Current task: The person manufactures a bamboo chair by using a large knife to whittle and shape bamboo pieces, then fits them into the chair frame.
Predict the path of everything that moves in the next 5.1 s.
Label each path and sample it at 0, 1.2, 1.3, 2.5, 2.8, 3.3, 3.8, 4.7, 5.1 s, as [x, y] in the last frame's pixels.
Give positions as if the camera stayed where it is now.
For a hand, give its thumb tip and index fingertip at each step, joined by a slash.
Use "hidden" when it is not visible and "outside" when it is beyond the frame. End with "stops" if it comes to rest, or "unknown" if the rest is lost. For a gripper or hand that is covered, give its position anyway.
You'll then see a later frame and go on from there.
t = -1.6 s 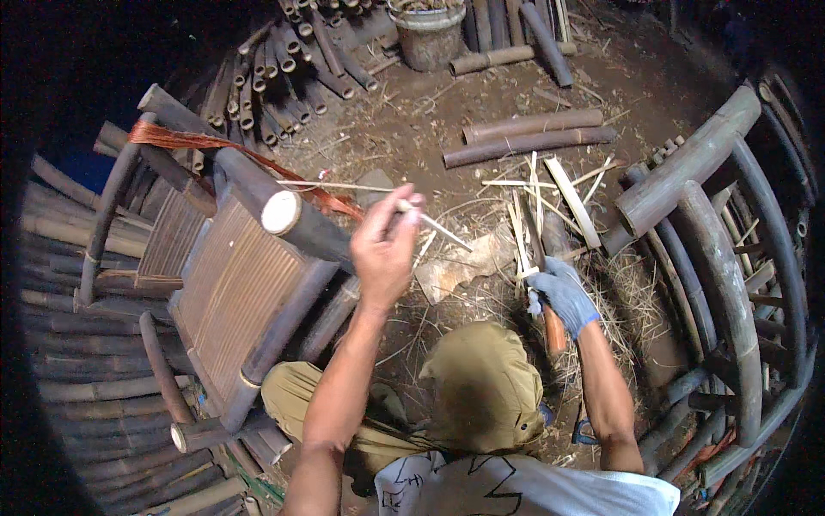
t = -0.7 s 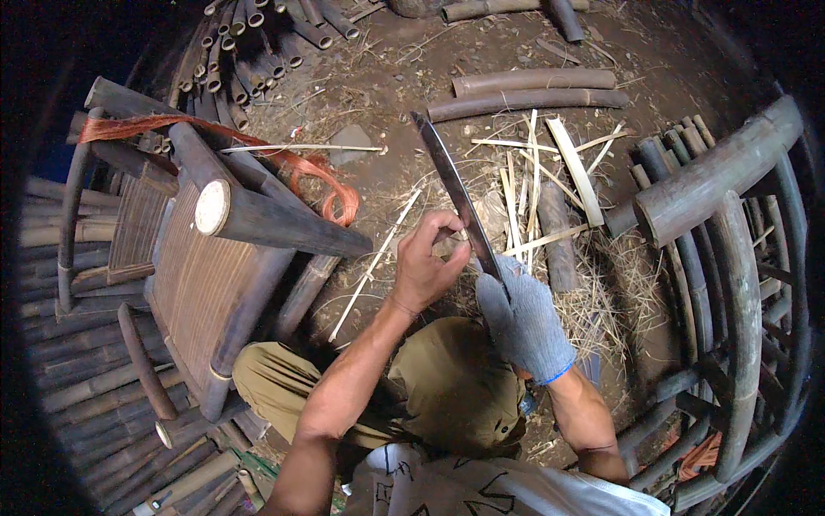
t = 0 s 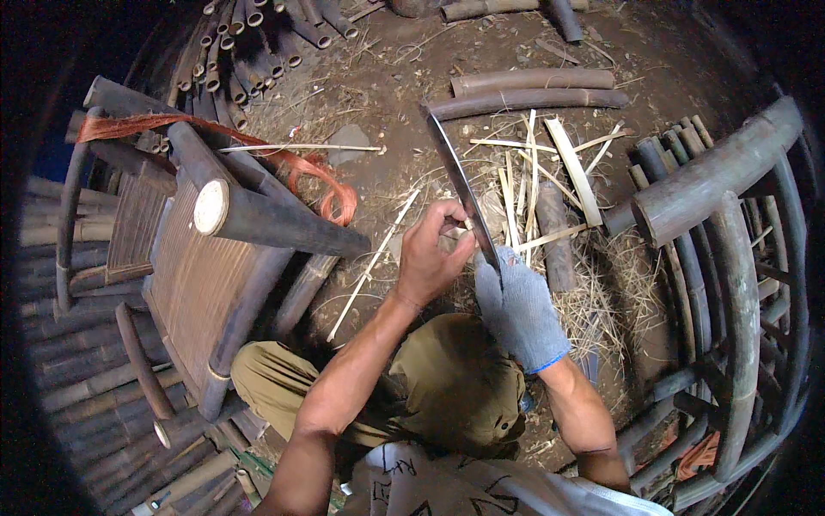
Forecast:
large knife with wooden handle: [474, 219] [451, 223] [444, 226] [411, 244] [444, 231] [455, 231] [443, 231] [432, 242] [404, 246]
flat bamboo strip: [458, 230] [428, 229] [436, 232] [420, 244] [428, 227] [437, 229] [431, 227] [435, 228] [427, 228]
left hand: [474, 234]/[460, 213] [424, 204]/[433, 236] [430, 213]/[441, 234] [402, 235]/[414, 258] [396, 229]/[414, 246] [400, 244]/[410, 273] [387, 239]/[402, 270] [396, 238]/[408, 272] [379, 244]/[397, 280]
right hand: [487, 278]/[488, 278] [467, 254]/[473, 259] [466, 260]/[471, 265] [441, 265]/[447, 269] [461, 261]/[469, 259] [460, 254]/[475, 257] [461, 258]/[475, 258] [451, 277]/[461, 272] [440, 277]/[452, 269]

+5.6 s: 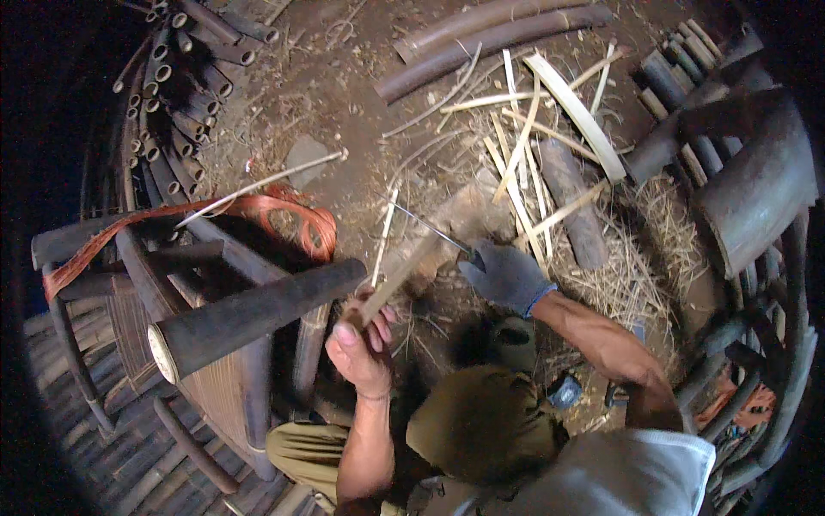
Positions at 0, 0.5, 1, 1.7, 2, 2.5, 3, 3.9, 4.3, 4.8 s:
large knife with wooden handle: [449, 240] [420, 259] [441, 216] [468, 203] [466, 236] [363, 257] [200, 260] [183, 440] [96, 343] [125, 373]
flat bamboo strip: [397, 276] [397, 274] [395, 277] [407, 293] [440, 310] [382, 357] [312, 407] [209, 435] [278, 452] [267, 450]
left hand: [334, 328]/[382, 341] [343, 336]/[386, 341] [344, 331]/[384, 341] [374, 351]/[401, 354] [443, 338]/[451, 327] [393, 433]/[398, 416] [368, 481]/[376, 448] [294, 494]/[285, 463] [334, 507]/[328, 486] [340, 511]/[323, 477]
right hand: [460, 266]/[479, 257] [454, 287]/[464, 273] [465, 251]/[473, 238] [482, 243]/[492, 229] [497, 272]/[506, 251] [419, 302]/[460, 264] [309, 351]/[379, 266] [227, 475]/[234, 439] [170, 411]/[214, 367] [199, 428]/[214, 391]

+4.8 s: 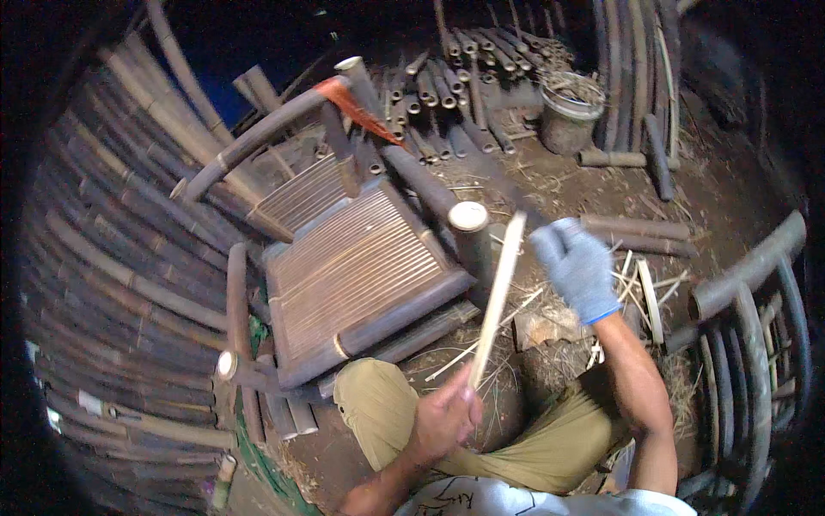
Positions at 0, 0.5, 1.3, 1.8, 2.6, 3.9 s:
large knife with wooden handle: [516, 196] [556, 239] [476, 160] [478, 166] [482, 168] [585, 344]
flat bamboo strip: [498, 299] [416, 340] [314, 187] [301, 173] [302, 173] [488, 202]
left hand: [468, 391]/[470, 363] [403, 353]/[437, 330] [363, 175]/[348, 179] [338, 156]/[324, 167] [332, 153]/[321, 158] [474, 125]/[480, 119]
right hand: [533, 243]/[548, 244] [541, 272]/[548, 279] [462, 176]/[472, 162] [465, 200]/[471, 177] [463, 205]/[468, 195] [582, 373]/[588, 376]

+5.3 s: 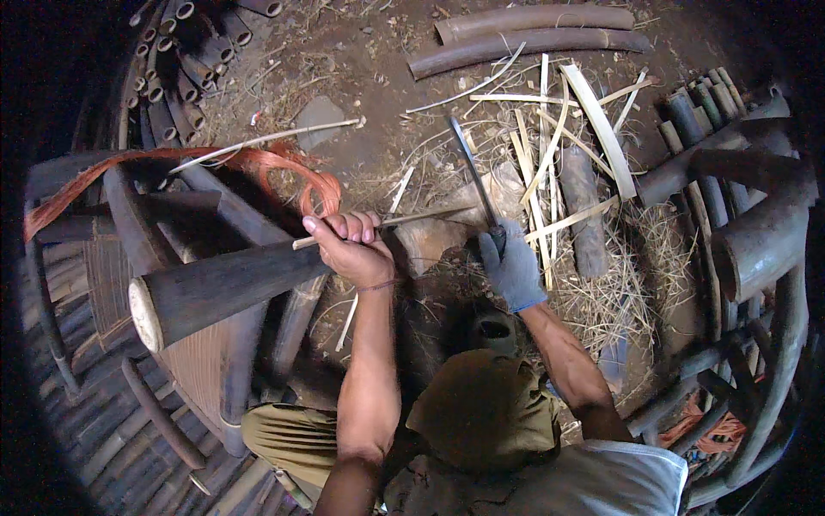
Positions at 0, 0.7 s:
left hand: [298, 219]/[339, 237] [399, 205]/[412, 212]
right hand: [486, 237]/[498, 226] [501, 234]/[513, 215]

